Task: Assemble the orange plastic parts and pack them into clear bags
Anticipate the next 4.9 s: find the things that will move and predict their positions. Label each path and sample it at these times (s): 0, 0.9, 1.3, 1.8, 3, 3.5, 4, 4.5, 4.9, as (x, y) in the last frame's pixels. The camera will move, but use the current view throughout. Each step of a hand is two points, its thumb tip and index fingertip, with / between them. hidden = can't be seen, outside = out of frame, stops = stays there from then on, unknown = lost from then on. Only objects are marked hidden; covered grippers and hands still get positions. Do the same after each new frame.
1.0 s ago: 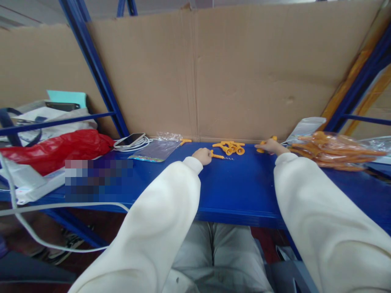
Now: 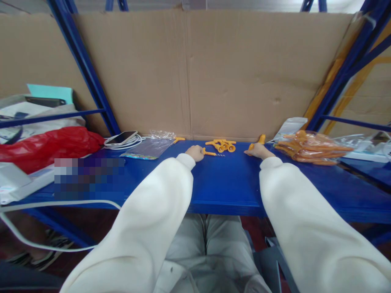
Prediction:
orange T-handle corkscrew: (209, 153) (207, 154) (207, 146) (208, 147) (209, 142) stops
orange plastic sleeve: (247, 146) (240, 146) (238, 144) (233, 145) (223, 142) stops
left hand: (199, 154)/(202, 156) (201, 156)/(202, 155) (201, 150)/(201, 146) (204, 151)/(204, 146) (203, 144)/(206, 135) stops

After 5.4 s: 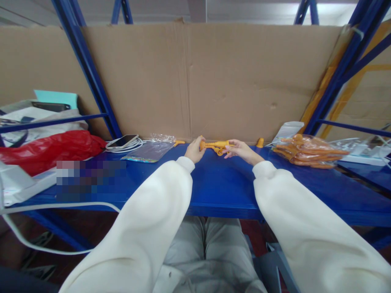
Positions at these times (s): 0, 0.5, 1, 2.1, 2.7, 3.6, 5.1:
orange T-handle corkscrew: (208, 145) (209, 145) (209, 146) (209, 146) (212, 143) (235, 144) (233, 146)
orange plastic sleeve: (222, 144) (223, 145) (223, 147) (221, 146) (226, 143) (242, 148) (238, 150)
left hand: (204, 149)/(206, 142) (205, 149)/(207, 142) (205, 150)/(207, 143) (204, 150)/(207, 142) (207, 153)/(207, 136) (193, 154)/(189, 150) (185, 151)/(182, 151)
right hand: (222, 145)/(224, 144) (226, 137)/(226, 149) (225, 139)/(227, 150) (224, 142)/(224, 147) (228, 137)/(230, 144) (239, 151)/(242, 146) (237, 151)/(236, 149)

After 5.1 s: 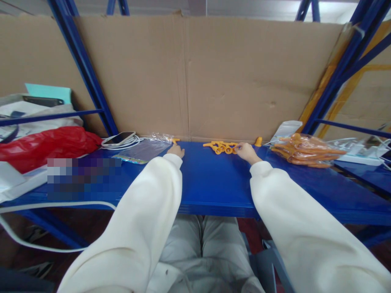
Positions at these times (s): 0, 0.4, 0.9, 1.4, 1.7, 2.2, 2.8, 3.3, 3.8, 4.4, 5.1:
orange T-handle corkscrew: (175, 141) (178, 144) (193, 149) (190, 148) (190, 148) (190, 148) (196, 150) (201, 155) stops
clear plastic bag with printed header: (145, 150) (146, 152) (148, 152) (154, 149) stops
left hand: (183, 149)/(180, 149) (192, 151)/(192, 152) (192, 151)/(195, 150) (189, 147)/(181, 144) (184, 149)/(176, 147) (182, 151)/(184, 146) (189, 152)/(191, 149) (195, 155)/(197, 153) stops
right hand: (236, 149)/(234, 148) (235, 150)/(234, 149) (235, 150)/(233, 149) (236, 150)/(234, 149) (236, 150)/(234, 149) (235, 150)/(233, 149) (236, 151)/(233, 149) (235, 151)/(233, 145) (232, 154)/(229, 148) (239, 149)/(238, 146) (255, 147)/(257, 138)

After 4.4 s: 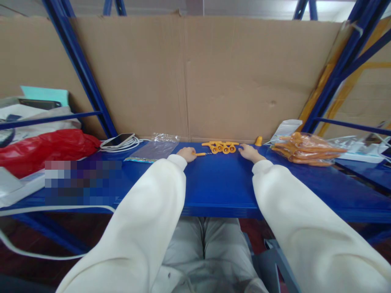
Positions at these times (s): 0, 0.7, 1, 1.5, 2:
orange plastic sleeve: (258, 141) (257, 142) (256, 142) (254, 145) (252, 150)
right hand: (239, 149)/(238, 146) (255, 147)/(256, 137) (254, 144)/(256, 135) (255, 142)/(254, 140) (252, 139)/(251, 140)

